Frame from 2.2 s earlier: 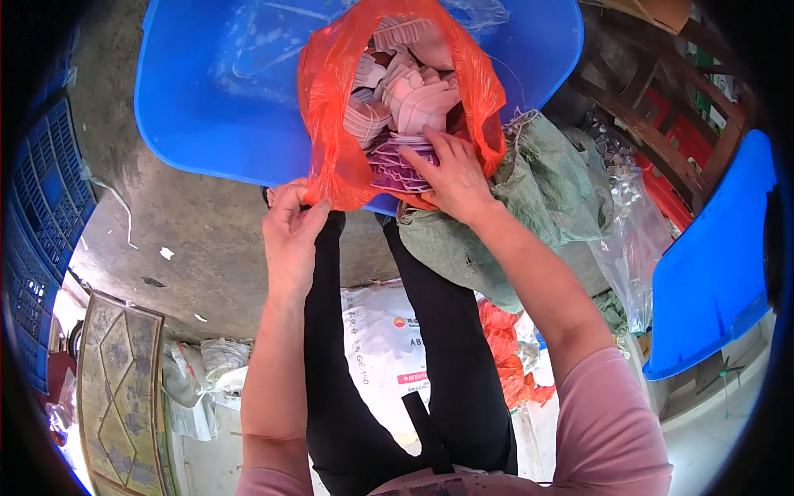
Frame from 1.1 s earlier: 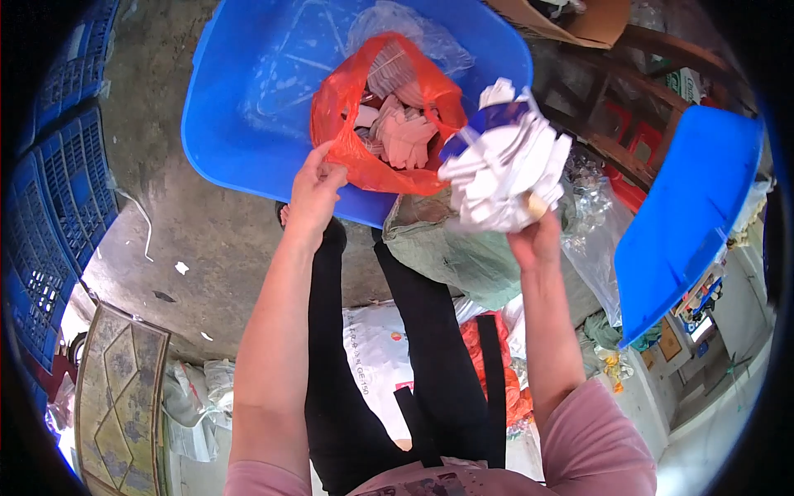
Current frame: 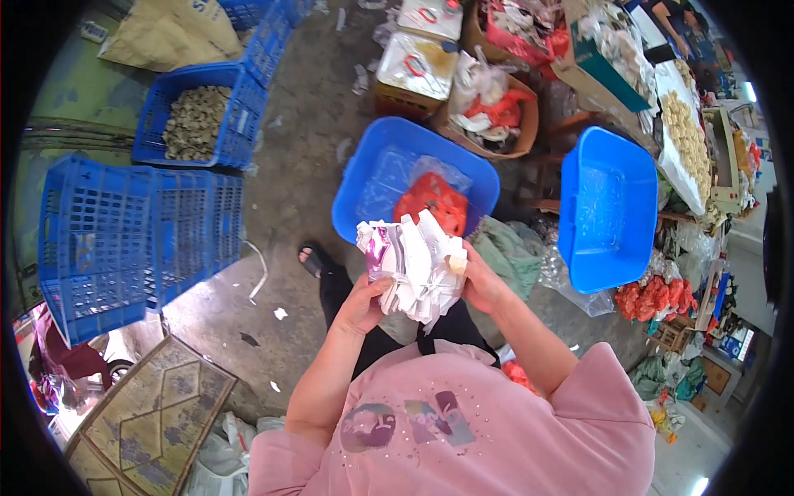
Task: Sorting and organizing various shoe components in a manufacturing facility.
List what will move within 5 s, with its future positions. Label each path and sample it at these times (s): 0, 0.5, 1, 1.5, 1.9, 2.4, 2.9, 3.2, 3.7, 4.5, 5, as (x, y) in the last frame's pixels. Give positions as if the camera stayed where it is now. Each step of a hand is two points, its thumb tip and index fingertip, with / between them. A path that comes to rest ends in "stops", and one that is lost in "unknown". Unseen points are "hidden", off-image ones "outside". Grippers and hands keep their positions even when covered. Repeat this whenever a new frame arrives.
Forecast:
bundle of white and purple shoe pieces: (413, 264) (197, 247) (157, 157) outside outside outside hidden hidden hidden hidden outside
white fabric tie strip: (409, 279) (206, 262) (162, 170) (199, 4) outside outside hidden hidden hidden hidden hidden
left hand: (388, 279)/(397, 262) (173, 276)/(192, 258) (130, 190)/(148, 164) (161, 16)/(186, 5) outside outside unknown
right hand: (446, 261)/(442, 238) (224, 235)/(236, 202) (187, 153)/(199, 141) outside outside outside unknown

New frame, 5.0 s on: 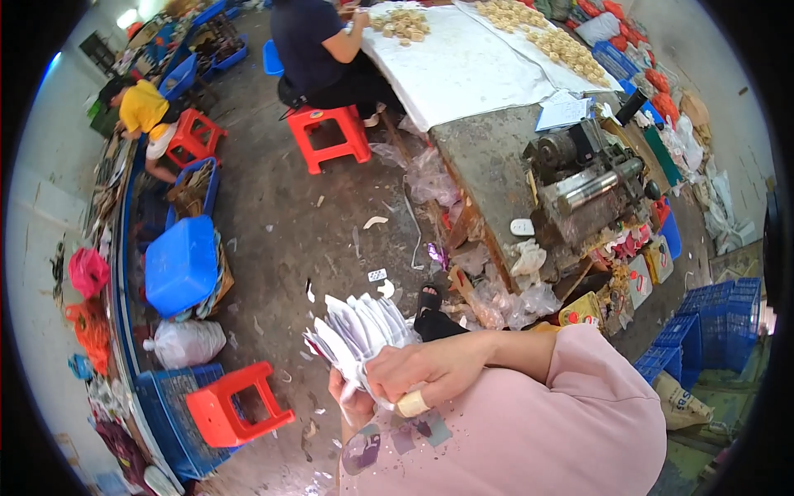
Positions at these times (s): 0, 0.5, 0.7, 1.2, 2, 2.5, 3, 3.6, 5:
bundle of white and purple shoe pieces: (360, 337) (411, 164) (431, 136) (456, 120) (488, 119) (503, 124) (500, 136) (503, 131) (506, 123)
white fabric tie strip: (360, 370) (433, 158) (453, 132) (479, 127) (474, 121) (469, 155) (486, 181) hidden hidden
left hand: (338, 370)/(353, 351) (377, 163)/(399, 161) (403, 129)/(422, 133) (435, 106)/(446, 116) (477, 105)/(488, 118) (492, 106)/(500, 119) (490, 112)/(498, 124) (503, 105)/(508, 116) (507, 117)/(503, 103)
right hand: (408, 414)/(410, 405) (476, 167)/(476, 169) (471, 136)/(468, 143) (497, 133)/(510, 128) (466, 122)/(468, 124) (452, 171)/(451, 174) (421, 363)/(424, 366) (475, 271)/(490, 275) (462, 135)/(463, 138)

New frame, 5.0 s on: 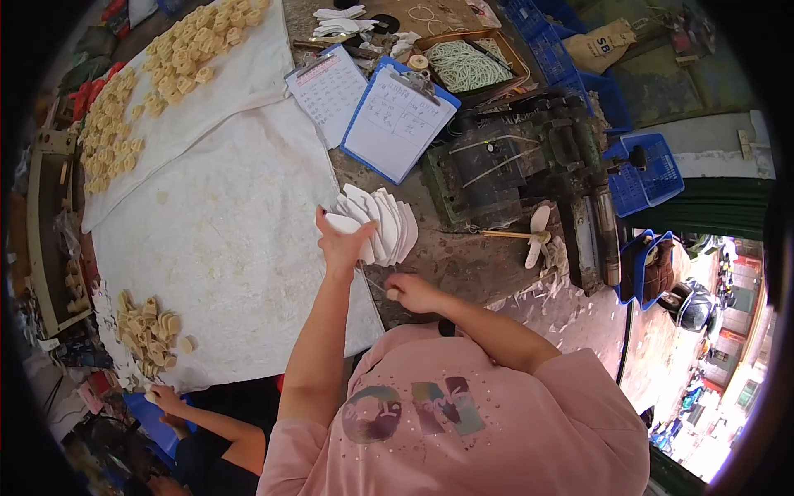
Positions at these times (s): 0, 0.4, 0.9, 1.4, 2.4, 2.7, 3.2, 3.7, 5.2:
bundle of white and purple shoe pieces: (375, 226) (379, 217) (378, 212) (373, 214) (354, 194) (356, 195) (357, 191) stops
left hand: (372, 226)/(318, 210) (375, 223)/(351, 166) (372, 206)/(334, 164) (369, 210)/(338, 177) (358, 192)/(335, 166) (351, 195)/(330, 156) (347, 215)/(331, 173) (346, 214)/(333, 173) (346, 214)/(345, 181)
right hand: (391, 295)/(391, 292) (389, 286)/(384, 285) (527, 52)/(523, 28) (408, 233)/(412, 232) (379, 209)/(371, 201) (381, 222)/(375, 216) (404, 220)/(403, 210) (365, 208)/(380, 202) (392, 201)/(396, 187)

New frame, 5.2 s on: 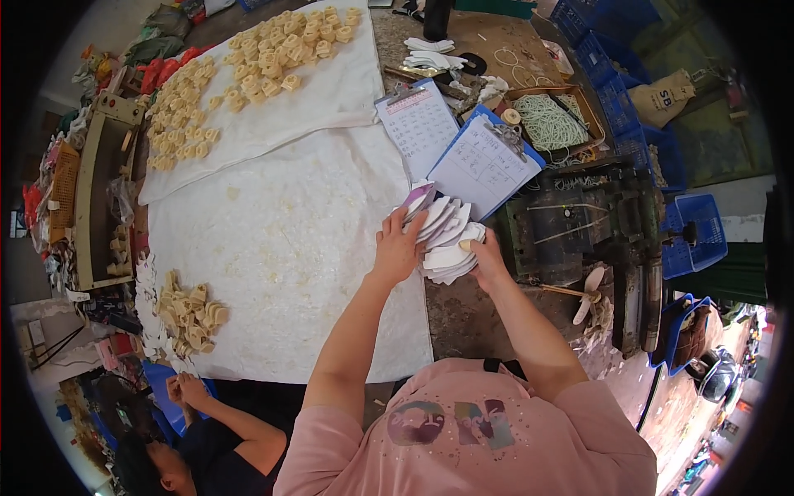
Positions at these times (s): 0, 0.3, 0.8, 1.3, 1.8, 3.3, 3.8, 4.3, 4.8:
small stack of shiny purple shoe pieces: (453, 257) (458, 262) (480, 275) (495, 291) (492, 320) (552, 342) (550, 342) (522, 361) (620, 382)
left hand: (419, 245)/(423, 214) (414, 243)/(421, 212) (412, 249)/(423, 215) (502, 320)/(493, 273) (472, 341)/(489, 305) (539, 352)/(528, 329) (508, 340)/(508, 328) (496, 352)/(520, 332) (602, 313)/(612, 290)
right hand: (465, 241)/(469, 228) (473, 240)/(478, 224) (492, 267)/(502, 248) (493, 297)/(516, 260) (507, 332)/(525, 295) (563, 349)/(578, 324) (563, 353)/(583, 305) (524, 376)/(536, 320) (627, 398)/(624, 352)

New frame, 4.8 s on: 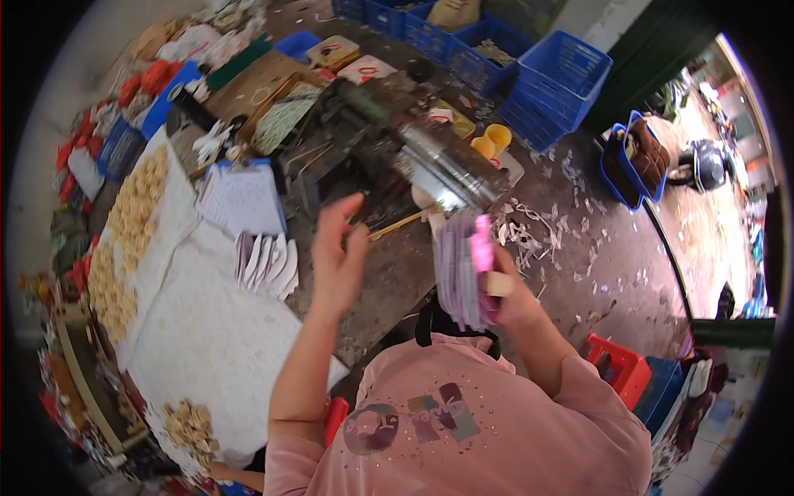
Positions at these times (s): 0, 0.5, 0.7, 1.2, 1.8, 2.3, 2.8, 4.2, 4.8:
small stack of shiny purple shoe pieces: (465, 270) (569, 182) (562, 168) (540, 168) (533, 168) (539, 173) (532, 153) (359, 331) (356, 343)
left hand: (356, 229)/(354, 203) (379, 95)/(401, 83) (371, 92)/(397, 88) (373, 93)/(396, 90) (375, 100)/(389, 90) (388, 106)/(395, 83) (356, 97)/(373, 82) (348, 344)/(331, 314) (338, 353)/(330, 324)
right hand: (478, 281)/(455, 237) (584, 175)/(560, 171) (573, 160)/(554, 160) (550, 158)/(534, 161) (541, 160)/(528, 161) (546, 164)/(533, 163) (539, 148)/(524, 146) (385, 332)/(357, 290) (384, 366)/(349, 306)

